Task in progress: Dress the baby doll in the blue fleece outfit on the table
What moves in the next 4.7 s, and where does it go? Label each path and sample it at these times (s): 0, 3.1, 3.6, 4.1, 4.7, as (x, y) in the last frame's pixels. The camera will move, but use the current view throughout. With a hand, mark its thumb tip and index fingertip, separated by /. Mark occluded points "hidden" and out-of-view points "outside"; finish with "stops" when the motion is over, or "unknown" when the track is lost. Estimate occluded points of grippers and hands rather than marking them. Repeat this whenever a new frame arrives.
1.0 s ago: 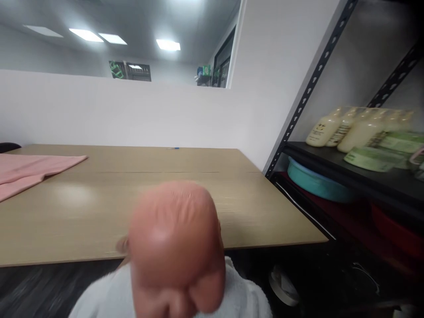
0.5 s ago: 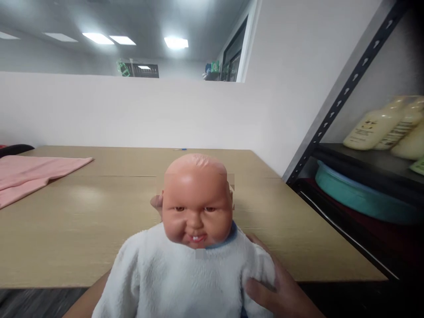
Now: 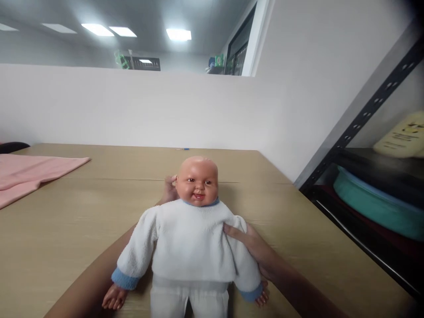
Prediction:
baby doll in white top: (193, 261) (195, 199) (195, 201) (195, 199) (193, 196)
left hand: (177, 173)/(193, 174) (192, 158)/(196, 160) unknown
right hand: (222, 222)/(217, 220) (226, 215)/(225, 200) (227, 212)/(227, 197) (226, 210)/(228, 196) (226, 208)/(229, 193)

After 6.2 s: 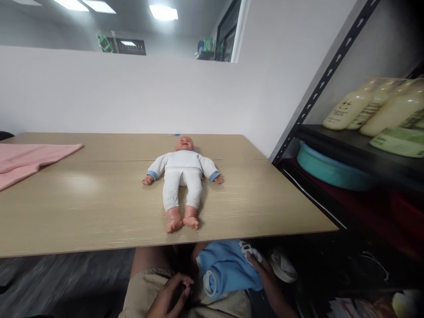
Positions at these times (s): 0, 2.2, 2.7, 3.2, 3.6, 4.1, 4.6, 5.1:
blue fleece overalls: (229, 268) (192, 156) (190, 154) (189, 185) (183, 216) (185, 205) (176, 212) (178, 213)
left hand: (189, 287)/(195, 284) (181, 143)/(180, 156) (173, 141)/(173, 154) (175, 167)/(175, 171) (169, 211)/(164, 199) (171, 197)/(171, 189) (166, 214)/(165, 206) (167, 212)/(170, 212)
right hand: (247, 249)/(242, 251) (200, 158)/(187, 163) (195, 145)/(186, 153) (188, 170)/(187, 166) (186, 210)/(188, 208) (189, 196)/(182, 190) (176, 207)/(178, 206) (187, 211)/(177, 193)

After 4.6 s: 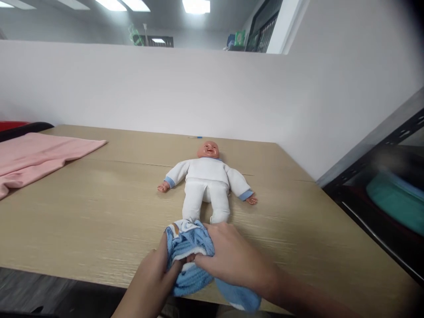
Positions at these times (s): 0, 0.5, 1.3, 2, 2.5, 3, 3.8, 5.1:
blue fleece overalls: (195, 254) (197, 253) (204, 227) (211, 232) (219, 232) (224, 225) (224, 226) (218, 217)
left hand: (181, 252)/(181, 234) (184, 249)/(186, 246) (188, 225)/(191, 213) (192, 199)/(191, 189) (214, 220)/(209, 201) (222, 220)/(219, 219) (218, 212)/(222, 216) (212, 212)/(222, 208)
right hand: (197, 253)/(200, 251) (210, 256)/(197, 223) (210, 230)/(209, 221) (231, 230)/(225, 223) (233, 213)/(222, 209) (241, 211)/(230, 214) (258, 250)/(225, 239) (233, 216)/(227, 205)

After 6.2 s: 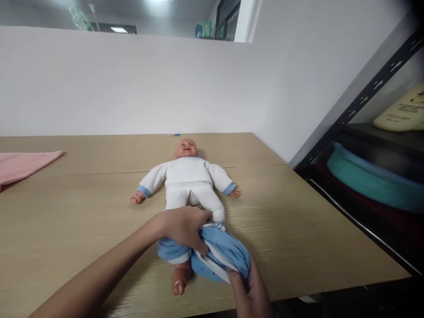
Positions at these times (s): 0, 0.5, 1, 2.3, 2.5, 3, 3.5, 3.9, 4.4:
blue fleece overalls: (213, 251) (215, 248) (216, 244) (204, 228) (202, 230) (203, 227) (195, 222) stops
left hand: (206, 254)/(207, 230) (210, 242)/(211, 226) (202, 246)/(214, 222) (188, 250)/(196, 209) (181, 243)/(183, 211) (174, 240)/(172, 222) (168, 199)/(167, 199) (172, 208)/(171, 209) (172, 200)/(173, 203)
right hand: (228, 263)/(230, 243) (221, 264)/(223, 242) (226, 250)/(230, 234) (230, 235)/(224, 215) (232, 225)/(229, 216) (218, 198)/(217, 201) (219, 203)/(218, 205) (219, 197)/(217, 196) (218, 197)/(220, 201)

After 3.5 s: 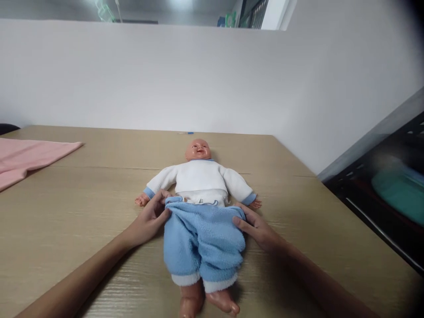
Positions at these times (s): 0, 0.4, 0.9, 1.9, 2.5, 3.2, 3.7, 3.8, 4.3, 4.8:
blue fleece overalls: (203, 237) (208, 236) (206, 236) (204, 215) (206, 214) (206, 213) (208, 218) (207, 217) (207, 215) (206, 214)
left hand: (174, 205)/(173, 204) (178, 217)/(177, 217) (179, 207)/(180, 210) (181, 185)/(179, 190) (180, 187)/(183, 188) (176, 184)/(182, 181) (178, 187)/(179, 190) (177, 186)/(178, 189) (180, 187)/(178, 193) (177, 183)/(178, 188)
right hand: (232, 218)/(229, 218) (232, 210)/(229, 207) (231, 210)/(233, 214) (224, 185)/(226, 188) (229, 186)/(224, 182) (231, 185)/(225, 179) (231, 190)/(227, 186) (231, 190)/(231, 191) (227, 188)/(227, 192) (232, 185)/(227, 182)

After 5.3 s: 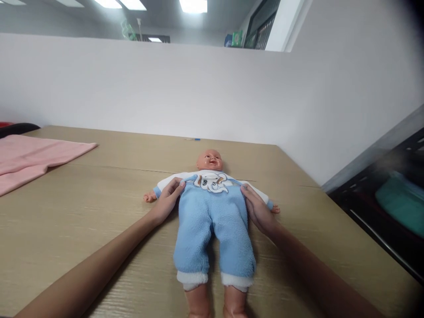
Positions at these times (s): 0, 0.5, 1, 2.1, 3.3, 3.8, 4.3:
left hand: (185, 182)/(186, 187) (183, 182)/(182, 185) (184, 188)/(187, 187) (173, 180)/(175, 182) (190, 173)/(187, 174) (198, 168)/(196, 169) (192, 182)/(195, 173)
right hand: (239, 187)/(238, 191) (225, 167)/(227, 167) (176, 186)/(167, 185) (190, 180)/(198, 187) (200, 169)/(205, 173) (204, 165)/(207, 171) (221, 173)/(227, 180)

